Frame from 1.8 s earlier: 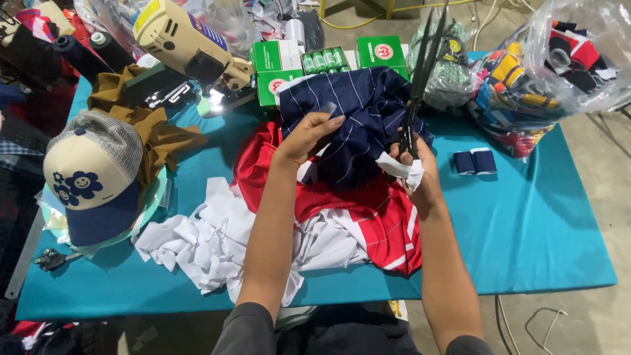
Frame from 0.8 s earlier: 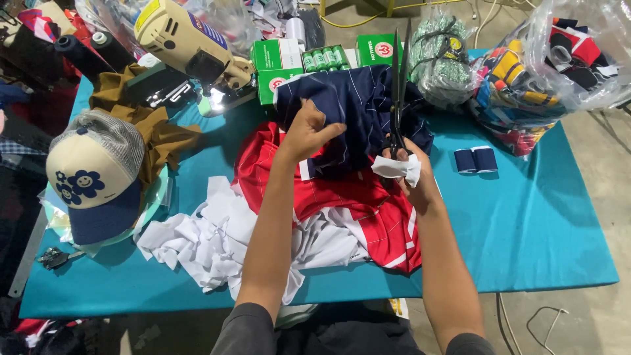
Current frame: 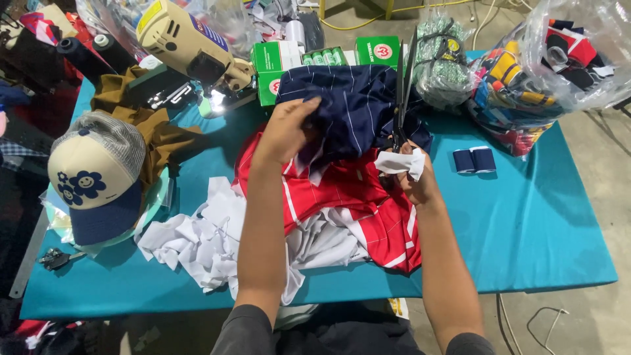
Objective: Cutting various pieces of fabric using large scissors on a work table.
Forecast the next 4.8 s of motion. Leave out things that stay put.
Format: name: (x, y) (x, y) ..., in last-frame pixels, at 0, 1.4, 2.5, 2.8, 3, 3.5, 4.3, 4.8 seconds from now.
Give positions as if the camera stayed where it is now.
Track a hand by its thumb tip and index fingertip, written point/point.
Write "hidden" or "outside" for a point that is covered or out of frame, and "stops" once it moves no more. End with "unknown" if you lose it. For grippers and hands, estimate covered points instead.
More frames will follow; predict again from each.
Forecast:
large black tailor's scissors: (400, 110) (396, 110) (377, 205) (373, 194) (371, 171) (361, 138) (356, 148) (357, 147)
left hand: (317, 103)/(321, 110) (311, 102)/(321, 100) (340, 139)/(320, 93) (344, 146)/(329, 95) (343, 149)/(336, 86) (333, 114)/(332, 97) (323, 88)/(329, 110) (322, 90)/(335, 111)
right hand: (407, 143)/(393, 149) (402, 153)/(385, 152) (407, 268)/(371, 236) (395, 253)/(368, 230) (389, 230)/(363, 199) (368, 193)/(354, 169) (366, 212)/(359, 165) (369, 210)/(356, 169)

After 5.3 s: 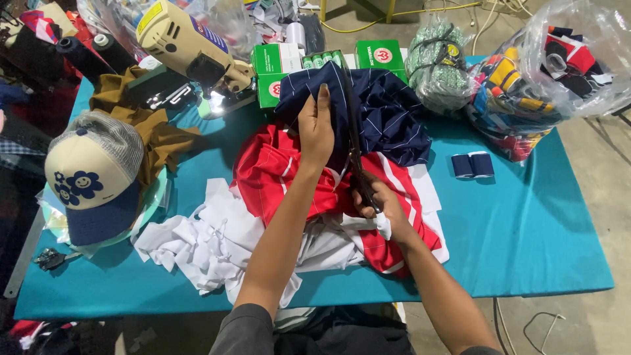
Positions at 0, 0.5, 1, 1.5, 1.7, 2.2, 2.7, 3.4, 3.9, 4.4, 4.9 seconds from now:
large black tailor's scissors: (355, 150) (353, 150) (354, 150) (354, 150) (354, 150) (353, 150) (353, 150) (353, 150) (348, 160) (386, 139) (374, 148)
left hand: (322, 98)/(338, 114) (318, 101)/(335, 105) (320, 102)/(336, 109) (316, 101)/(331, 115) (315, 100)/(328, 117) (312, 94)/(326, 108) (311, 97)/(325, 107) (312, 90)/(323, 105) (267, 101)/(285, 102) (338, 112)/(330, 132) (307, 93)/(311, 114)
right hand: (362, 209)/(355, 180) (359, 212)/(354, 177) (358, 208)/(354, 180) (357, 209)/(353, 184) (357, 208)/(352, 179) (352, 205)/(353, 174) (353, 204)/(354, 176) (355, 202)/(355, 183) (382, 203)/(358, 185) (404, 182)/(381, 163) (394, 198)/(370, 173)

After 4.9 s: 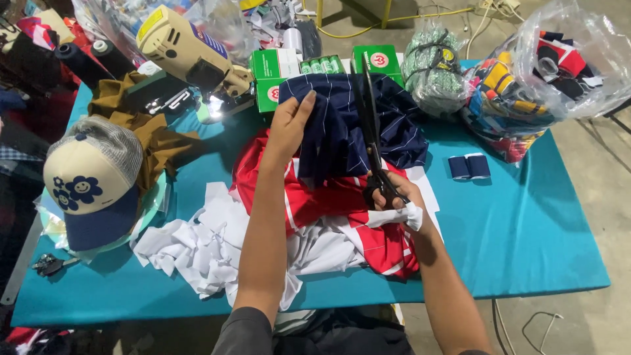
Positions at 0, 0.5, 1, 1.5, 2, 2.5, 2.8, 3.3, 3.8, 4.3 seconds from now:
large black tailor's scissors: (374, 150) (354, 169) (352, 176) (355, 163) (364, 154) (345, 167) (345, 164) (347, 163) (350, 160) (353, 160)
left hand: (307, 96)/(311, 117) (291, 90)/(297, 92) (287, 99)/(293, 94) (316, 93)/(313, 86) (351, 103)/(347, 93) (308, 91)/(313, 114) (293, 96)/(305, 112) (307, 101)/(304, 100) (316, 108)/(303, 87) (330, 106)/(323, 85)
right hand: (393, 199)/(369, 175) (394, 218)/(361, 194) (392, 221)/(358, 199) (387, 210)/(355, 190) (381, 203)/(360, 181) (366, 216)/(350, 184) (365, 216)/(350, 184) (368, 219)/(349, 183) (365, 217)/(348, 185) (364, 215)/(353, 202)

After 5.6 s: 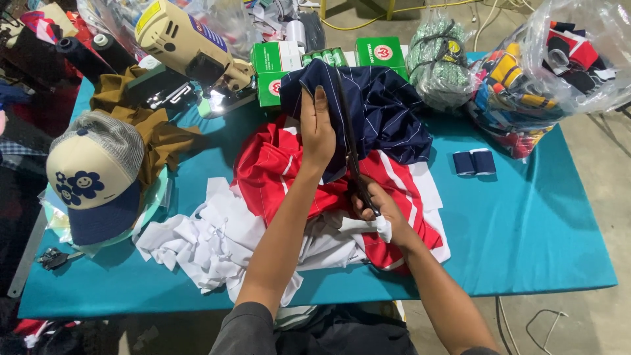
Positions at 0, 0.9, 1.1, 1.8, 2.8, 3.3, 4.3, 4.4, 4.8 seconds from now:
large black tailor's scissors: (351, 155) (351, 154) (351, 154) (350, 154) (349, 154) (383, 149) (390, 138) stops
left hand: (318, 102)/(318, 78) (313, 101)/(310, 76) (312, 100)/(311, 77) (312, 99)/(309, 75) (314, 98)/(311, 75) (274, 92)/(285, 110) (325, 96)/(324, 87) (327, 100)/(330, 81) (321, 93)/(327, 93)
right hand: (358, 209)/(351, 195) (355, 205)/(349, 180) (354, 205)/(350, 181) (354, 205)/(349, 178) (354, 202)/(351, 186) (412, 186)/(382, 177) (402, 177)/(382, 184) (403, 173)/(382, 181) (428, 173)/(392, 191)

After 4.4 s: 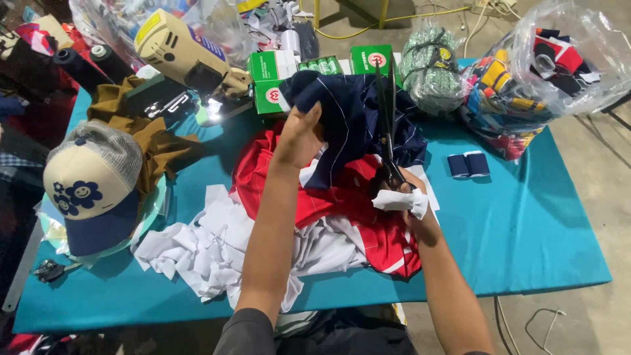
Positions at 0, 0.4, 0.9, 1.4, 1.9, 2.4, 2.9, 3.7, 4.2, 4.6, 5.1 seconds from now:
large black tailor's scissors: (386, 143) (387, 142) (365, 190) (357, 187) (346, 172) (339, 136) (324, 132) (341, 151) (333, 157) (329, 154) (335, 150)
navy pinstriped fabric: (350, 122) (352, 128) (342, 125) (336, 122) (344, 121) (345, 116) (339, 115) (348, 117) stops
left hand: (324, 106)/(327, 88) (317, 99)/(323, 100) (276, 93)/(286, 88) (282, 95)/(283, 80) (301, 94)/(305, 89) (312, 98)/(301, 82) (295, 88)/(273, 67) (303, 90)/(307, 79) (298, 85)/(303, 106) (276, 82)/(286, 93) (292, 92)/(300, 96)
right hand: (399, 175)/(380, 184) (424, 175)/(390, 194) (426, 220)/(389, 218) (414, 226)/(371, 223) (380, 223)/(349, 203) (360, 192)/(340, 177) (344, 186)/(329, 169) (352, 209)/(341, 163) (348, 214)/(337, 169) (350, 208)/(332, 176) (354, 203)/(337, 189)

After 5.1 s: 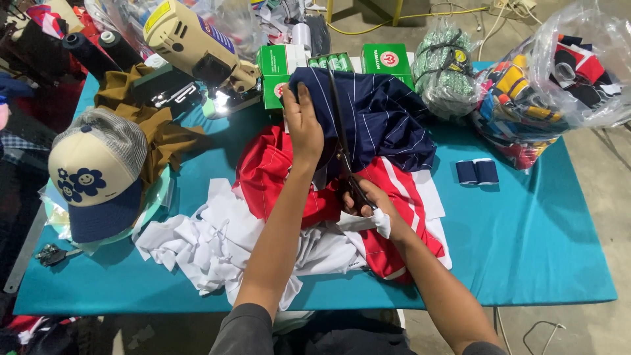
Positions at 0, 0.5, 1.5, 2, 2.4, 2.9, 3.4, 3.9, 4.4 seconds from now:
large black tailor's scissors: (342, 152) (344, 149) (341, 151) (341, 151) (341, 152) (341, 152) (388, 212) (369, 211) (366, 210)
navy pinstriped fabric: (360, 120) (360, 119) (359, 120) (359, 120) (358, 120) (358, 122) (347, 122) (355, 124) (351, 115)
left hand: (301, 90)/(309, 94) (302, 97)/(310, 95) (298, 100)/(306, 92) (297, 99)/(306, 91) (296, 99)/(305, 92) (296, 98)/(302, 87) (259, 88)/(256, 76) (312, 93)/(307, 77) (312, 104)/(295, 73)
right hand: (359, 207)/(342, 191) (355, 207)/(347, 191) (346, 201)/(342, 184) (345, 201)/(343, 179) (346, 201)/(343, 179) (348, 202)/(344, 179) (410, 251)/(398, 212) (402, 224)/(400, 187) (374, 133)/(375, 123)

